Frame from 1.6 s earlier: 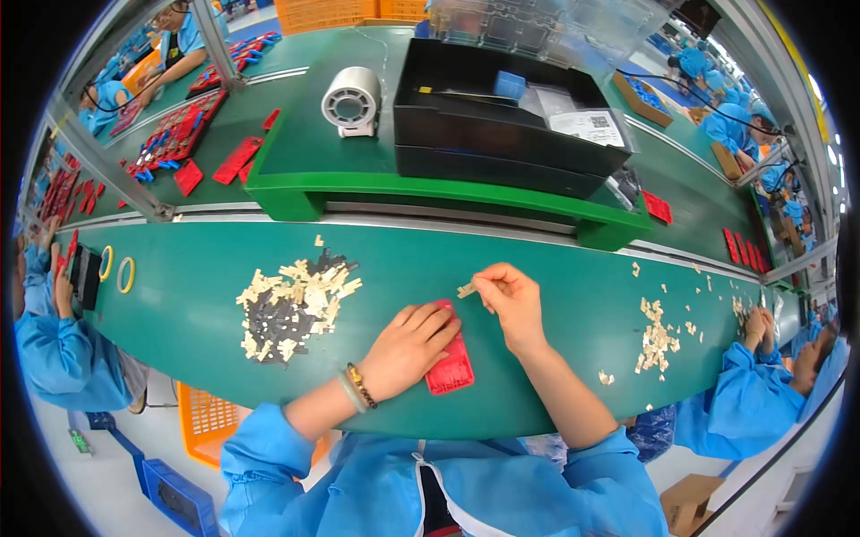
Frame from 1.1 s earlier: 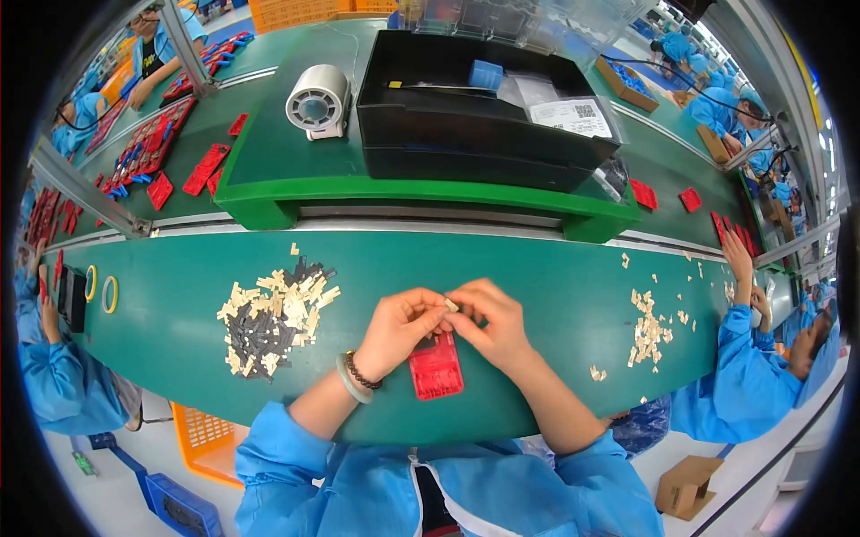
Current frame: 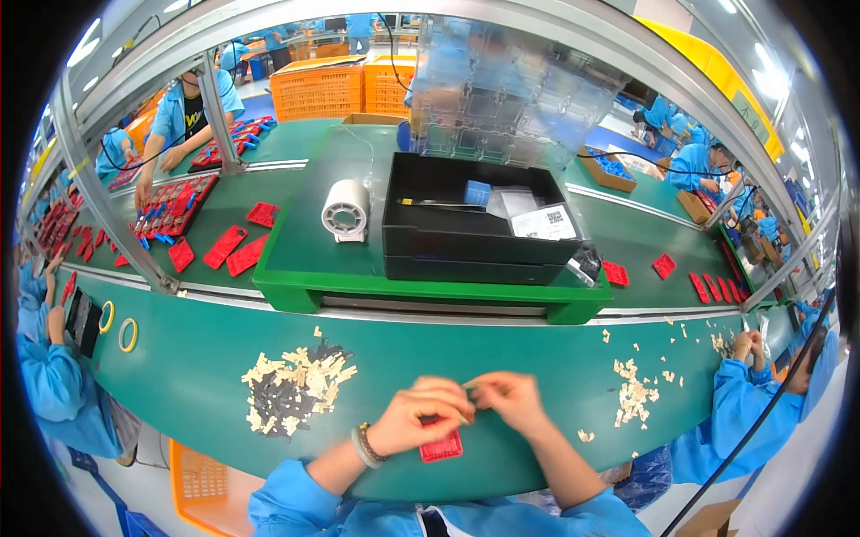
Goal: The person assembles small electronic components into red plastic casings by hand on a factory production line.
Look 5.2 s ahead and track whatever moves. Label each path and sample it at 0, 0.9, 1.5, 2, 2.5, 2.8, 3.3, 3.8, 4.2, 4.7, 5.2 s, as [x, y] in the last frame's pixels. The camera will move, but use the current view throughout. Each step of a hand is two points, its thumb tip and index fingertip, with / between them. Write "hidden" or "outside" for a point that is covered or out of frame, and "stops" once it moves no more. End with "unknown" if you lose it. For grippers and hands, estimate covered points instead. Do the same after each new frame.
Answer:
red plastic casing: [439, 435] [439, 435] [440, 426] [439, 425] [441, 426] [442, 427] [442, 428] [437, 421] [430, 421] hidden hidden
small black adhesive strip: [469, 395] [452, 419] [441, 386] [434, 386] [436, 386] [431, 390] [432, 389] hidden hidden hidden hidden
left hand: [458, 424]/[460, 421] [443, 422]/[447, 414] [429, 390]/[433, 370] [439, 434]/[437, 405] [441, 433]/[438, 407] [440, 433]/[438, 407] [437, 430]/[436, 404] [435, 416]/[435, 388] [432, 405]/[431, 380] [404, 393]/[405, 388] [556, 317]/[576, 286]
right hand: [490, 386]/[483, 382] [452, 427]/[463, 413] [448, 396]/[451, 386] [438, 383]/[443, 387] [440, 382]/[443, 386] [437, 384]/[443, 387] [435, 385]/[441, 383] [451, 412]/[446, 401] [438, 463]/[440, 445] [449, 337]/[454, 311] [451, 390]/[451, 360]

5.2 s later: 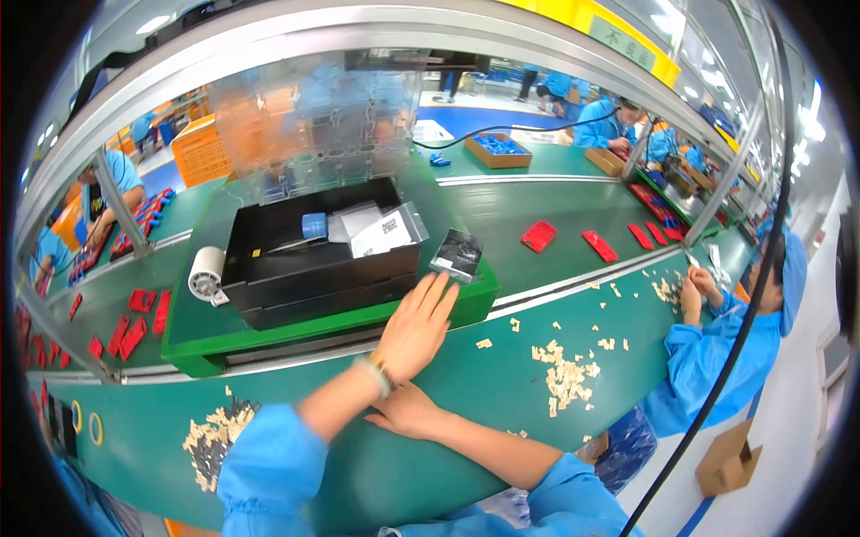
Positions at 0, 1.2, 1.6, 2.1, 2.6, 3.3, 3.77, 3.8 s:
red plastic casing: [599, 246] [599, 246] [595, 245] [595, 264] [410, 414] [363, 448] stops
small black adhesive strip: hidden hidden hidden hidden [259, 387] [350, 428] stops
left hand: [444, 324]/[454, 287] [228, 440]/[230, 437] [224, 449]/[218, 438] [204, 445]/[206, 443] [252, 405]/[256, 392] [344, 429]/[351, 426] [346, 431]/[354, 432] [347, 432]/[354, 433]
right hand: [367, 420]/[360, 391] [539, 343]/[541, 324] [595, 275]/[596, 255] [594, 277]/[592, 266] [416, 455]/[409, 449] [358, 429]/[350, 418] stops

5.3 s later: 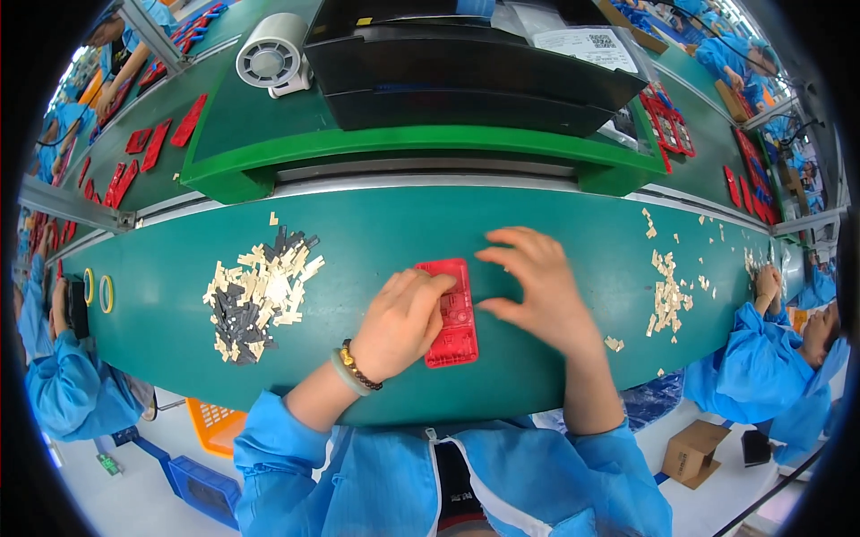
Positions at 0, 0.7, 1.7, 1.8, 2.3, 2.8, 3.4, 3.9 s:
red plastic casing: [447, 313] [452, 313] [452, 317] [453, 318] [451, 316] [452, 315] [449, 315] [436, 295]
left hand: [437, 301]/[449, 281] [445, 325]/[444, 295] [440, 319]/[445, 293] [442, 319]/[447, 291] [445, 322]/[442, 297] [447, 321]/[447, 289] [450, 306]/[455, 257] [389, 318]/[377, 267]
right hand: [496, 298]/[491, 266] [454, 258]/[458, 261] [447, 264]/[455, 266] [448, 264]/[456, 266] [462, 295]/[458, 276] [479, 289]/[467, 276] [455, 347]/[462, 310] [458, 350]/[460, 338]

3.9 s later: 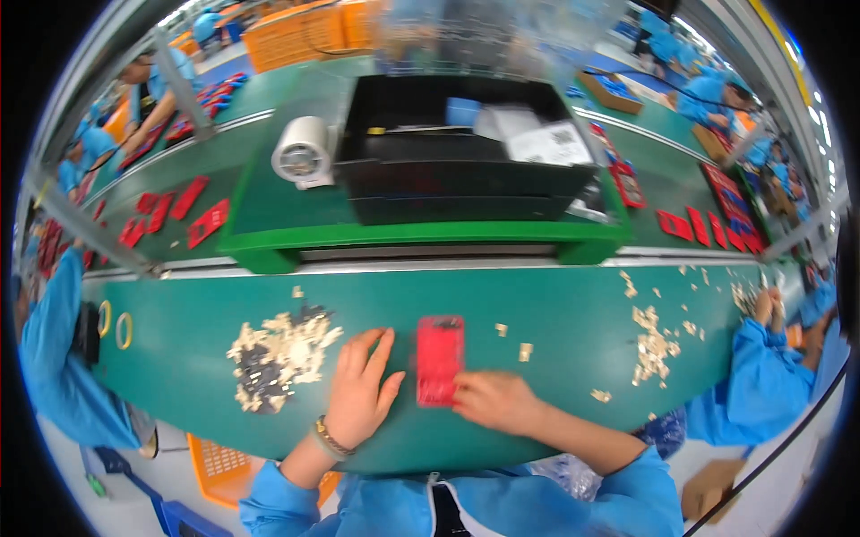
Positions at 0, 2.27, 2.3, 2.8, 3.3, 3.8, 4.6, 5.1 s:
red plastic casing: hidden [240, 337] [269, 338] [404, 377] stops
red plastic casing: [675, 224] [639, 315] [609, 331] [467, 384] [460, 395] stops
small black adhesive strip: hidden hidden hidden hidden [385, 366] [428, 380] [477, 427] [480, 406]
left hand: [399, 378]/[389, 335] [237, 382]/[232, 363] [290, 378]/[287, 358] [334, 337]/[326, 320] [381, 372]/[375, 366] [427, 390]/[433, 377] [468, 431]/[468, 427] [462, 420]/[475, 402]
right hand: [459, 406]/[461, 396] [632, 342]/[630, 332] [597, 364]/[594, 360] [454, 434]/[435, 393] [401, 383]/[394, 360] [436, 373]/[439, 365] [501, 372]/[505, 365] [478, 419]/[490, 406]

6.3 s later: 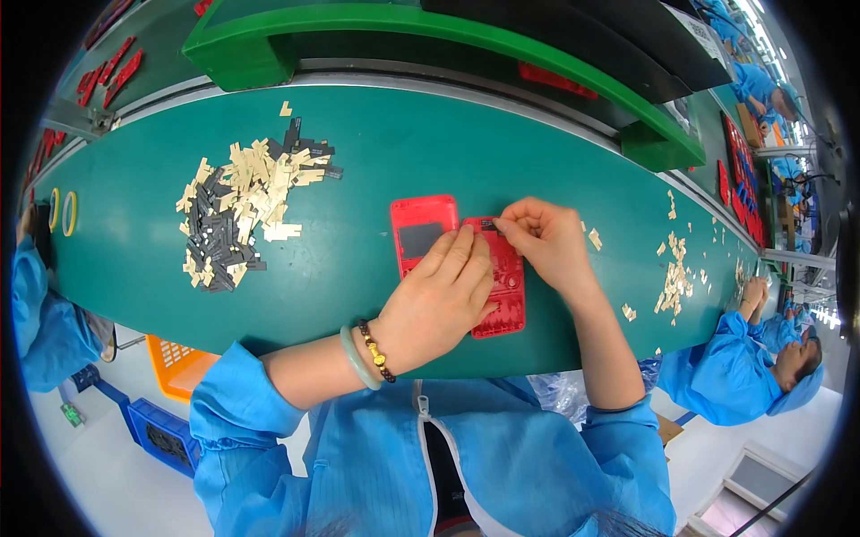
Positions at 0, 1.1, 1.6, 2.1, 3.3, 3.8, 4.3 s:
small black adhesive strip: hidden hidden hidden hidden [389, 214] [450, 257] [457, 277]
left hand: [483, 305]/[486, 257] [500, 289]/[495, 249] [485, 295]/[488, 254] [467, 277]/[469, 240] [327, 222]/[324, 190] [439, 269]/[440, 260] [446, 294]/[454, 275]
right hand: [499, 222]/[501, 225] [516, 236]/[512, 212] [507, 245]/[515, 212] [507, 250]/[514, 218] [405, 211]/[405, 187] [456, 262]/[448, 252] [465, 294]/[482, 272]

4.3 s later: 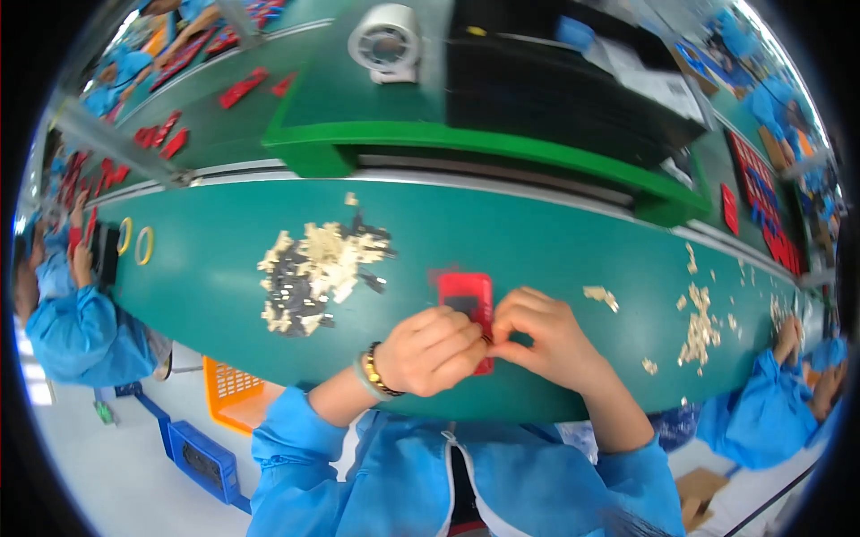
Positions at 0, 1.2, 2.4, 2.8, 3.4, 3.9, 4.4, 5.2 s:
red plastic casing: [466, 317] [481, 332] [480, 326] [482, 333] [415, 273] [306, 182] [247, 130] [247, 130]
red plastic casing: hidden hidden hidden hidden [743, 208] [714, 209] [714, 229] [494, 340]
small black adhesive strip: [488, 341] [475, 291] hidden hidden hidden hidden hidden hidden
left hand: [479, 354]/[484, 339] [475, 357]/[477, 323] [483, 332]/[481, 286] [480, 322]/[477, 284] [411, 346]/[415, 299] [301, 237]/[295, 205] [344, 240]/[342, 226] [453, 277]/[460, 257]
right hand: [495, 354]/[507, 337] [481, 283]/[484, 288] [492, 327]/[496, 296] [489, 385]/[488, 371] [480, 332]/[479, 321] [707, 232]/[709, 216] [708, 239]/[714, 223] [477, 302]/[476, 266]

